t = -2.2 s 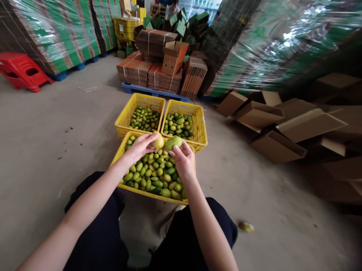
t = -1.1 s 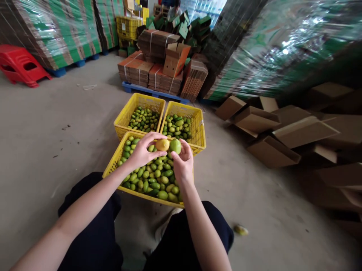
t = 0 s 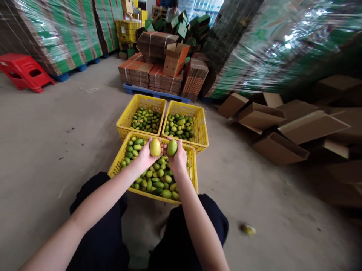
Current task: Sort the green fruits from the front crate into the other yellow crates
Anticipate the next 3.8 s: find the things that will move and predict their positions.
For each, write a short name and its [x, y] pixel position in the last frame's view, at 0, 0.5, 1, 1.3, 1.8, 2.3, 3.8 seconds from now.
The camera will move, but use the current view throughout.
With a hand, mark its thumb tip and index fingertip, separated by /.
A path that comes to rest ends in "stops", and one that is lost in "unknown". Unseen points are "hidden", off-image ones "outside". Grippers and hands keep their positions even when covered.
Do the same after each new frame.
left hand: [152, 135]/[158, 138] [152, 137]/[160, 141] [155, 141]/[157, 140] [149, 140]/[156, 142] [149, 141]/[155, 142] [155, 139]/[154, 140] [155, 138]/[162, 146]
right hand: [180, 137]/[169, 139] [174, 141]/[173, 144] [177, 152]/[171, 143] [171, 151]/[170, 144] [175, 143]/[169, 146] [167, 148]/[170, 145] [176, 144]/[165, 147]

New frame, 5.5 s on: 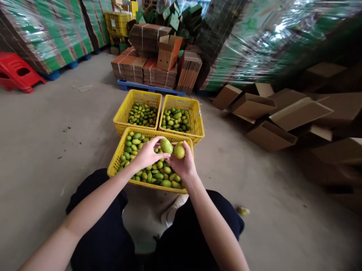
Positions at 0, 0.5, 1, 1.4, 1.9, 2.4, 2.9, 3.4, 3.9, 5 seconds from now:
yellow mango: [179, 151] [179, 146] [176, 147] [173, 153] [176, 146] [167, 144] [174, 146] [186, 136] [175, 140] [162, 136]
bright green mango: [166, 146] [165, 145] [163, 145] [160, 150] [163, 145] [157, 142] [154, 141] [157, 134] [153, 132] [145, 128]
left hand: [171, 157]/[167, 141] [166, 153]/[169, 139] [164, 153]/[170, 138] [162, 146]/[160, 148] [165, 154]/[161, 140] [156, 137]/[158, 133] [155, 131]/[158, 137] [152, 127]/[162, 127] [150, 126]/[158, 127] [144, 123]/[151, 125]
right hand: [183, 141]/[172, 145] [175, 149]/[178, 140] [169, 153]/[179, 143] [175, 141]/[169, 146] [169, 149]/[179, 142] [171, 143]/[170, 139] [167, 140]/[173, 142] [192, 126]/[184, 129] [177, 131]/[173, 130] [158, 134]/[164, 129]

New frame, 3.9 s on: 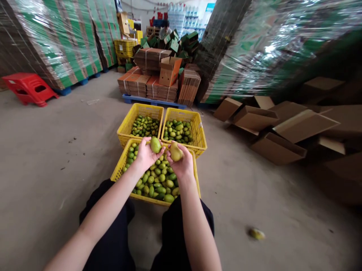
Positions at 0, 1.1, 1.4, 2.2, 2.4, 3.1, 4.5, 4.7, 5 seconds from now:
yellow mango: [176, 153] [164, 149] [175, 146] [179, 152] [175, 154] [181, 159] [183, 156] hidden hidden
bright green mango: [155, 145] [147, 140] [161, 139] [159, 135] [155, 148] [159, 171] hidden hidden hidden
left hand: [152, 139]/[160, 139] [146, 136]/[153, 138] [167, 146]/[163, 135] [156, 137]/[158, 132] [156, 135]/[159, 141] [167, 168]/[166, 167] [134, 188]/[131, 191] [132, 187]/[131, 192] [130, 185]/[129, 190]
right hand: [177, 144]/[174, 142] [159, 147]/[165, 142] [167, 151]/[178, 140] [179, 145]/[178, 145] [175, 144]/[175, 149] [183, 148]/[178, 149] [185, 150]/[186, 148] [195, 151]/[191, 154] [180, 194]/[180, 188]

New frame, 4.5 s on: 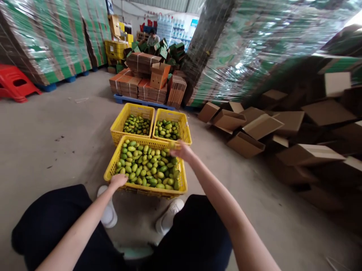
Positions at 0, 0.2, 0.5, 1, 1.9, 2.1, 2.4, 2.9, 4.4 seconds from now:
light green mango: hidden hidden hidden hidden [182, 154] [188, 154] [185, 152] [189, 151] [177, 146]
right hand: [175, 141]/[176, 140] [184, 143]/[180, 145] [172, 180]/[171, 176] [175, 176]/[174, 174] [180, 155]/[185, 152] [187, 152]/[192, 152] [184, 151]/[188, 150] [189, 152]/[193, 150] [177, 139]/[177, 141]

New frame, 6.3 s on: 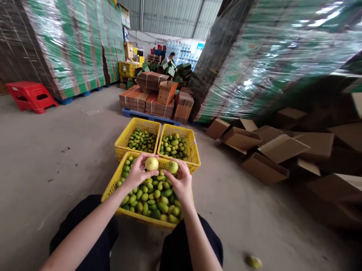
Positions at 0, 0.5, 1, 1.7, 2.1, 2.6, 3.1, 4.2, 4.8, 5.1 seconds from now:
light green mango: [172, 167] [168, 169] [164, 175] [166, 212] [171, 203] [183, 220] [176, 185] hidden [165, 173] [165, 174]
pale yellow oblong mango: [151, 163] [157, 166] [151, 173] [143, 176] [139, 176] [157, 186] [160, 171] [162, 169] [177, 175] [176, 177]
left hand: [159, 174]/[153, 158] [163, 175]/[161, 160] [153, 162]/[155, 166] [147, 162]/[147, 168] [134, 165]/[145, 167] [157, 178]/[165, 180] [159, 167]/[163, 167] [160, 164]/[162, 164] [166, 180]/[165, 165] [168, 185]/[167, 167]
right hand: [162, 169]/[168, 160] [162, 173]/[165, 162] [166, 168]/[164, 171] [171, 195]/[163, 198] [174, 186]/[172, 194] [180, 205]/[181, 207] [175, 172]/[175, 178] [162, 166]/[162, 163] [179, 171]/[172, 170] [179, 172]/[171, 171]

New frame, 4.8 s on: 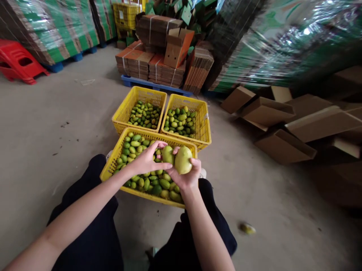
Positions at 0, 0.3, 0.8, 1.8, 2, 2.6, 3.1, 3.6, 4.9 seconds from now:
light green mango: [168, 156] [167, 158] [152, 141] [160, 148] [160, 148] [159, 145] [157, 148] [158, 143] [144, 150]
pale yellow oblong mango: [183, 160] [183, 161] [177, 160] [173, 150] [173, 150] [174, 150] [174, 156] [173, 153] [165, 155]
left hand: [168, 165]/[169, 146] [171, 171]/[170, 149] [155, 141]/[149, 138] [163, 154]/[165, 142] [162, 153]/[167, 141] [162, 151]/[164, 141] [157, 141]/[161, 150] [161, 145]/[160, 138] [146, 139]/[148, 142]
right hand: [187, 155]/[177, 153] [187, 157]/[176, 154] [178, 154]/[171, 153] [168, 156]/[176, 146] [168, 155]/[176, 146] [170, 154]/[173, 145] [176, 144]/[170, 153] [174, 149]/[176, 142] [171, 147]/[165, 147]

